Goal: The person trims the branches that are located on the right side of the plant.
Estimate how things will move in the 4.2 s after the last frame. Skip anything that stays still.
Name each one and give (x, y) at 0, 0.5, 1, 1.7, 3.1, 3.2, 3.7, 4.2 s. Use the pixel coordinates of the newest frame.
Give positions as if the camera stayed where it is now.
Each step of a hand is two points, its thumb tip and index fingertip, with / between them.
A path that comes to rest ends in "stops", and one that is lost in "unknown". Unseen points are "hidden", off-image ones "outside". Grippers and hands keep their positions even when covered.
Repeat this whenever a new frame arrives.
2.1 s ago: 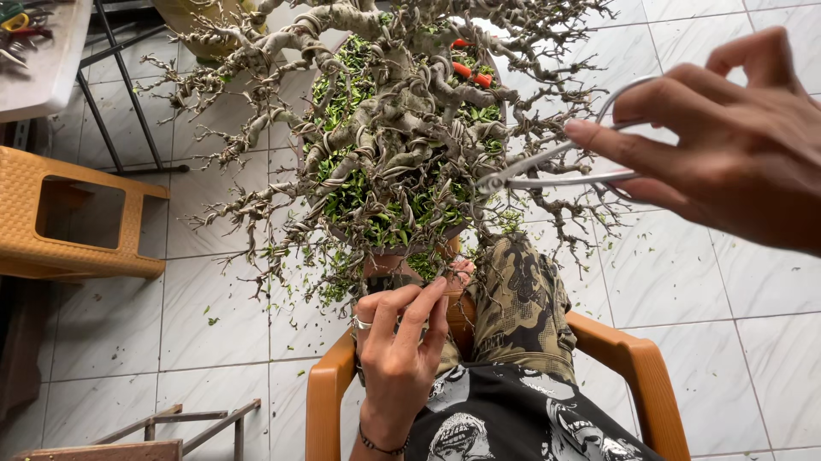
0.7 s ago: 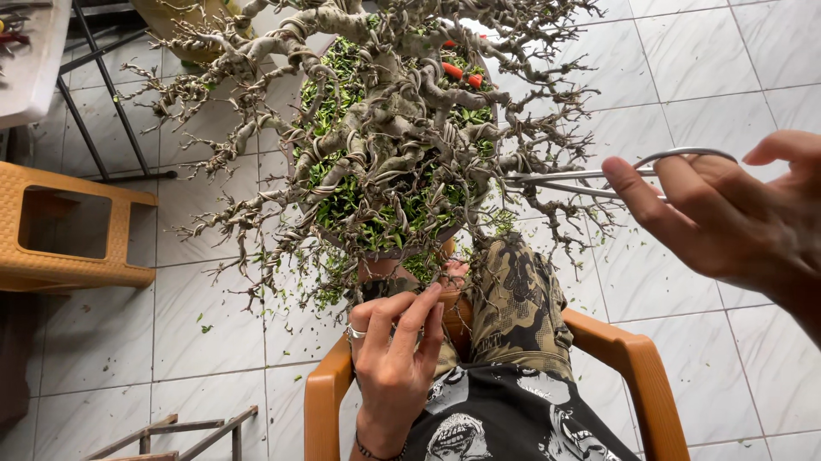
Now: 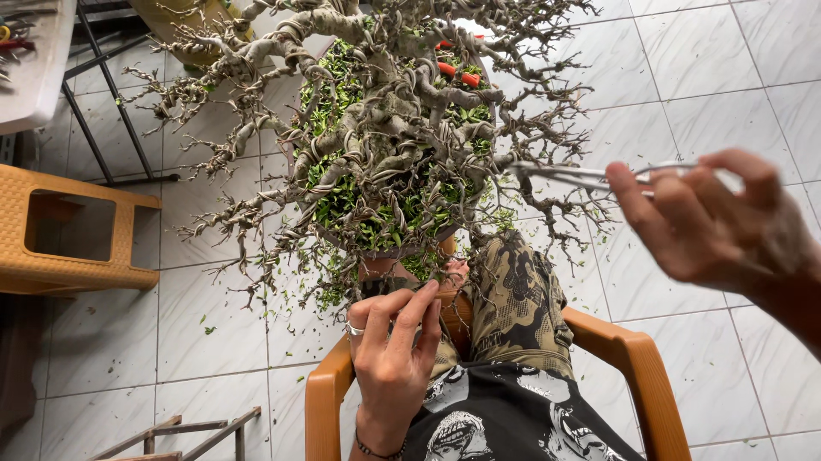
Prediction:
silver long-handled bonsai cutters: (598, 179) (606, 193) (565, 191) (593, 172) (544, 257) (545, 246) (532, 214) (535, 202)
right hand: (652, 158)/(610, 168) (636, 235)/(630, 154) (592, 237)/(583, 155) (675, 149)/(611, 137) (558, 296)/(571, 235) (554, 285)/(574, 226) (539, 251)/(552, 192) (550, 236)/(559, 181)

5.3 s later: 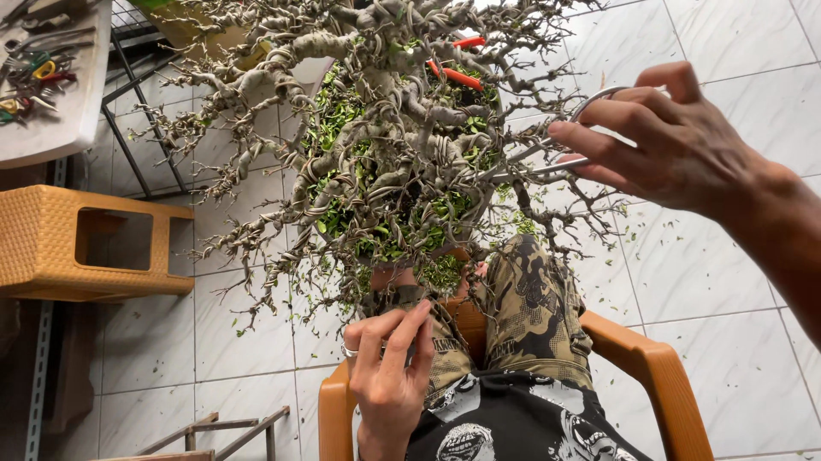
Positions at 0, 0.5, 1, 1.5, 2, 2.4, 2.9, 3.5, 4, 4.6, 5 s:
silver long-handled bonsai cutters: (545, 156) (538, 157) (536, 160) (531, 162) (530, 171) (537, 171) (543, 168) (536, 167) stops
left hand: (426, 319)/(424, 304) (423, 318)/(421, 304) (425, 316)/(422, 301) (425, 317)/(420, 303) (418, 321)/(415, 305) (417, 323)/(414, 306) (419, 322)/(414, 306) (418, 324)/(415, 307) (418, 321)/(415, 305) (488, 222)/(493, 202) (485, 217)/(477, 213)
right hand: (561, 157)/(556, 127) (557, 173)/(551, 128) (562, 175)/(552, 130) (545, 166)/(544, 136) (551, 155)/(545, 147) (569, 181)/(549, 158) (565, 184)/(568, 150) (559, 189)/(540, 143) (562, 181)/(542, 138) (563, 196)/(537, 146) (560, 191)/(536, 144)

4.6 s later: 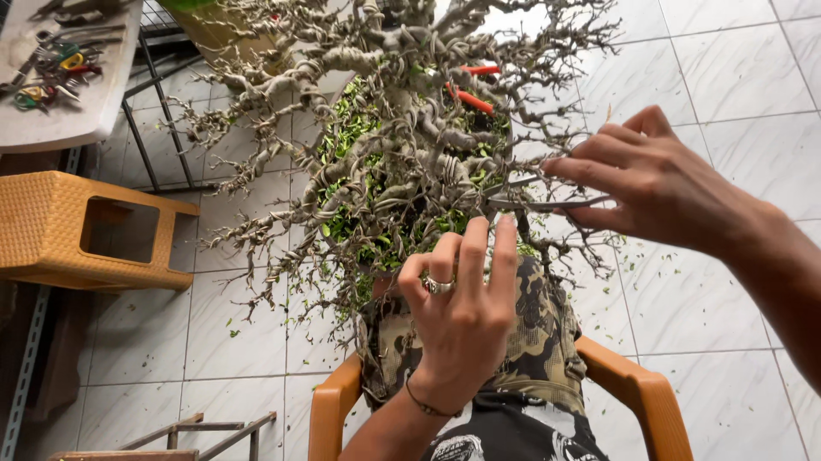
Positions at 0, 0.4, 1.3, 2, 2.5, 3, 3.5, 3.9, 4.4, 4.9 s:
silver long-handled bonsai cutters: (544, 192) (540, 193) (544, 211) (539, 213) (547, 216) (551, 204) (547, 207) (544, 206) (549, 211) (588, 224)
left hand: (495, 239)/(501, 220) (493, 234)/(485, 230) (488, 231)/(482, 224) (486, 234)/(481, 225) (489, 235)/(483, 228) (483, 236)/(476, 230) (478, 236)/(474, 229) (483, 236)/(478, 230) (493, 243)/(487, 231) (464, 266)/(456, 246)
right hand: (568, 219)/(546, 171) (565, 215)/(544, 169) (563, 249)/(550, 188) (550, 241)/(545, 192) (566, 252)/(560, 187) (593, 206)/(558, 182) (565, 203)/(555, 191) (566, 206)/(548, 191) (576, 223)/(552, 199) (597, 243)/(608, 204)

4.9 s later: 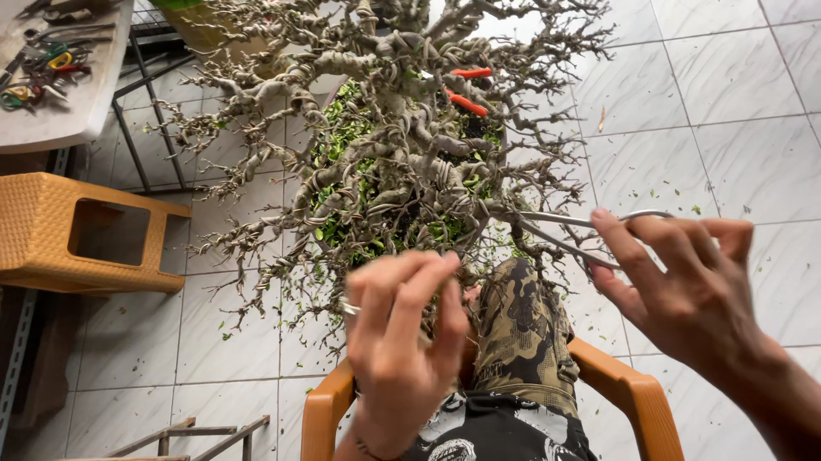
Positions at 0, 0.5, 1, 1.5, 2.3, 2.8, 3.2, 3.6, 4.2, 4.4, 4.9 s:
silver long-handled bonsai cutters: (580, 236) (634, 313) (616, 334) (635, 337) (644, 301) (583, 200) (571, 183) (565, 192) (539, 163) (520, 151) (515, 142)
left hand: (455, 280)/(447, 260) (446, 236)/(451, 207) (434, 234)/(446, 206) (437, 234)/(442, 224) (387, 389)/(384, 375) (418, 382)/(421, 384) (418, 378)/(422, 385) stops
right hand: (589, 254)/(600, 216) (638, 330)/(673, 299) (613, 362)/(646, 326) (626, 366)/(665, 332) (635, 352)/(678, 295) (681, 214)/(592, 176) (733, 170)/(574, 143) (599, 187)/(581, 181) (643, 126)/(646, 103) (622, 90)/(620, 82) (626, 52)/(570, 59)

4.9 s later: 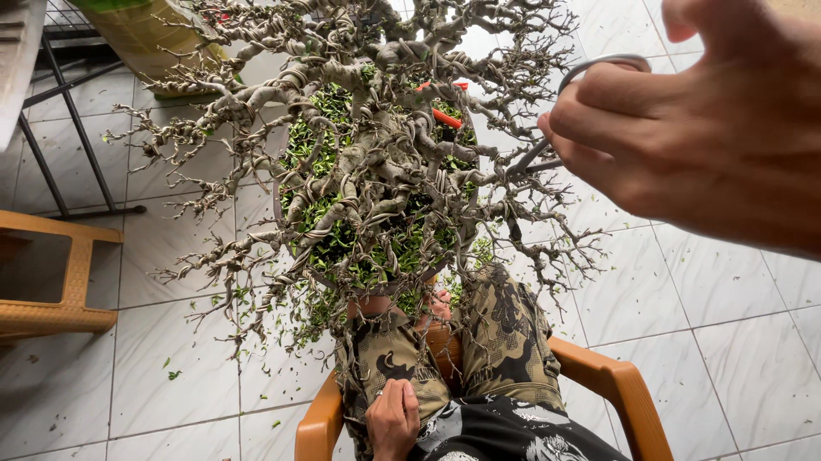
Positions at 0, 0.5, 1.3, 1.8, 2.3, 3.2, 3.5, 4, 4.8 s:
silver long-handled bonsai cutters: (552, 143) (541, 145) (612, 172) (596, 179) (589, 181) (612, 185) (604, 188) (605, 186) (610, 191)
right hand: (667, 57)/(609, 64) (586, 106)/(645, 111) (628, 124)/(691, 169) (666, 139)/(617, 143) (669, 158)/(611, 140) (680, 134)/(636, 147) (628, 143)/(653, 174) (608, 148)/(670, 185) (643, 168)/(660, 170)

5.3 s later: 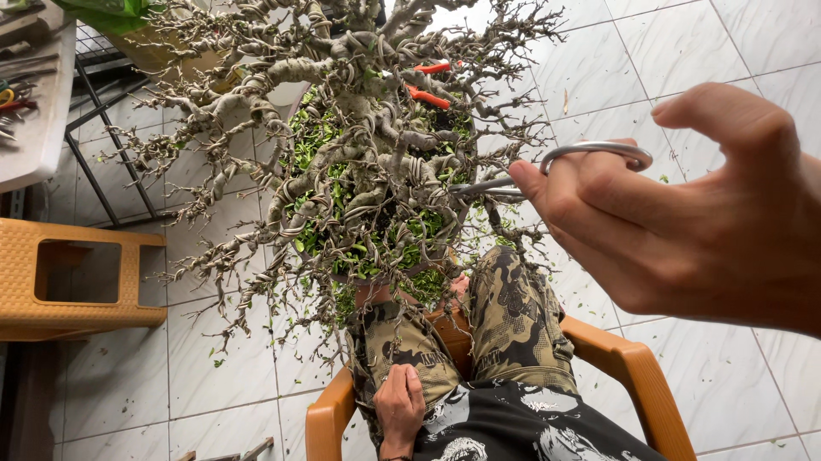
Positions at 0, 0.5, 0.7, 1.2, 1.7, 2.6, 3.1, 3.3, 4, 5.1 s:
silver long-handled bonsai cutters: (521, 184) (519, 187) (520, 188) (524, 188) (527, 194) (673, 285) (654, 298) stops
left hand: (410, 373)/(416, 378) (411, 373)/(416, 377) (410, 373)/(416, 378) (410, 372)/(416, 377) (410, 372)/(416, 378) (459, 208)/(437, 177) (462, 186)/(449, 156) (455, 186)/(448, 161) (454, 182)/(461, 162) (441, 190)/(448, 193)
right hand: (548, 157)/(598, 182) (523, 163)/(583, 191) (538, 175)/(542, 172) (539, 170)/(575, 182) (559, 180)/(551, 185) (651, 312)/(700, 290) (643, 317)/(669, 301) stops

